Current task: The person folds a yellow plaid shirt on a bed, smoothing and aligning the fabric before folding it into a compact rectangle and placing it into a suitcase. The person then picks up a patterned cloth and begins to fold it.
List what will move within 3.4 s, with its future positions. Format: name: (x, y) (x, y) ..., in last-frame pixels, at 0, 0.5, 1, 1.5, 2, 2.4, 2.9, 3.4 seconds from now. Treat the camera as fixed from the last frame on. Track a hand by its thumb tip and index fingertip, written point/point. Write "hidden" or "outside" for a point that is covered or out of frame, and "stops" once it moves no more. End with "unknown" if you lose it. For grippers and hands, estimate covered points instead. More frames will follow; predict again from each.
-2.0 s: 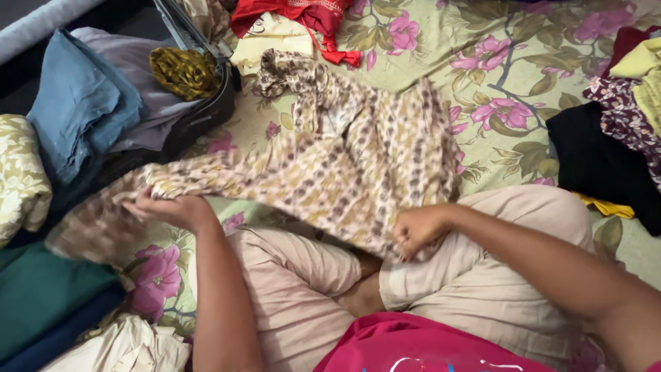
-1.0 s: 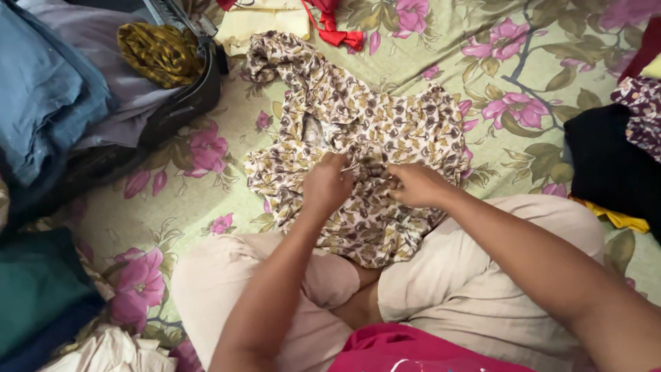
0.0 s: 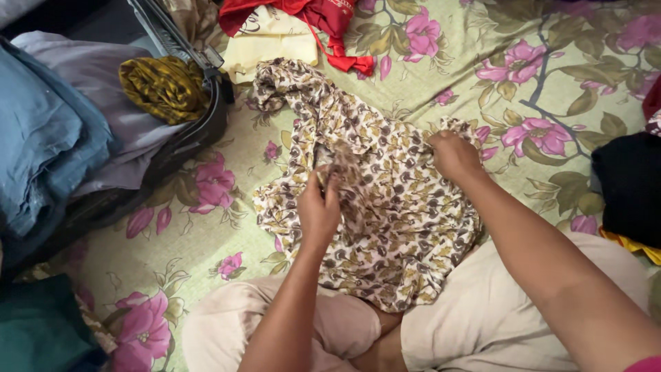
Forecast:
cream floral patterned garment: (374, 191) (352, 211) (354, 216) (336, 203) (368, 213) (388, 218) (401, 235) (366, 242)
left hand: (336, 179)/(328, 168) (326, 179)/(313, 171) (305, 171)/(297, 173) (386, 212)/(360, 190) (398, 250)/(389, 222) (388, 249)/(378, 225) (353, 213)/(352, 208) (356, 212)/(358, 203)
right hand: (441, 152)/(427, 140) (423, 273)/(423, 269) (387, 179)/(387, 177) (379, 181)/(369, 177) (461, 139)/(456, 118) (545, 140)/(551, 128) (521, 143)/(540, 119) (370, 251)/(368, 205)

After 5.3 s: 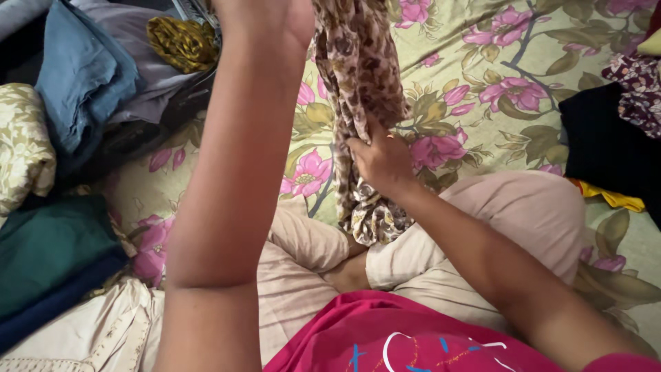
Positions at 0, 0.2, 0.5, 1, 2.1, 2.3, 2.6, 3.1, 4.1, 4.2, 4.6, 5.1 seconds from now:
cream floral patterned garment: (359, 93) (363, 105) (357, 104) (328, 76) (308, 144) (313, 149) (331, 141) (325, 134) (328, 117) (326, 118) (337, 121) (332, 117)
left hand: outside outside outside (39, 2)/(19, 7) (121, 77)/(87, 83) (214, 122)/(185, 122) (277, 146)/(280, 133) (260, 145)/(259, 142) (278, 119)/(276, 112) (273, 116)/(271, 110) (285, 101)/(290, 94) (266, 98)/(270, 94)
right hand: (357, 153)/(351, 139) (337, 180)/(361, 161) (316, 212)/(337, 194) (422, 103)/(451, 89) (439, 127)/(431, 120) (405, 132)/(402, 118) (343, 204)/(342, 176) (357, 184)/(348, 165) (339, 170)/(338, 152) (361, 167)/(356, 149) (425, 111)/(415, 90) (422, 99)/(416, 80)

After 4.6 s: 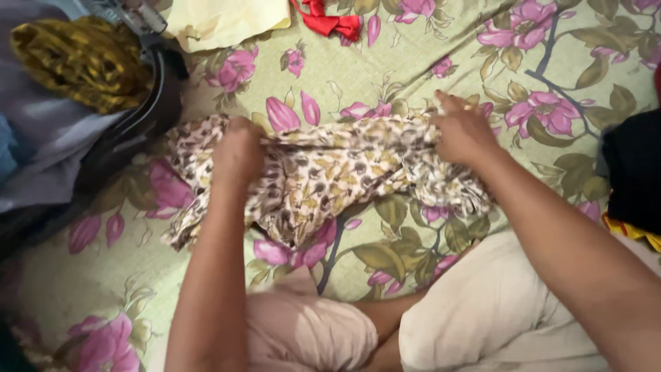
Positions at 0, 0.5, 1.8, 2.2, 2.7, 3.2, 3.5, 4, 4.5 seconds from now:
cream floral patterned garment: (330, 168) (326, 166) (354, 242) (328, 286) (339, 286) (341, 271) (340, 242) (335, 180) (346, 173)
left hand: (257, 146)/(262, 135) (228, 145)/(233, 138) (161, 265)/(149, 272) (52, 334)/(42, 337) (91, 287)/(89, 277) (98, 279)/(92, 265) (91, 209)/(66, 186) (272, 193)/(254, 199) (291, 236)/(279, 218)
right hand: (443, 150)/(428, 122) (441, 137)/(433, 112) (543, 206)/(543, 188) (571, 224)/(553, 221) (559, 294)/(523, 230) (572, 263)/(536, 231) (562, 207)/(538, 166) (468, 191)/(474, 174) (435, 222)/(434, 194)

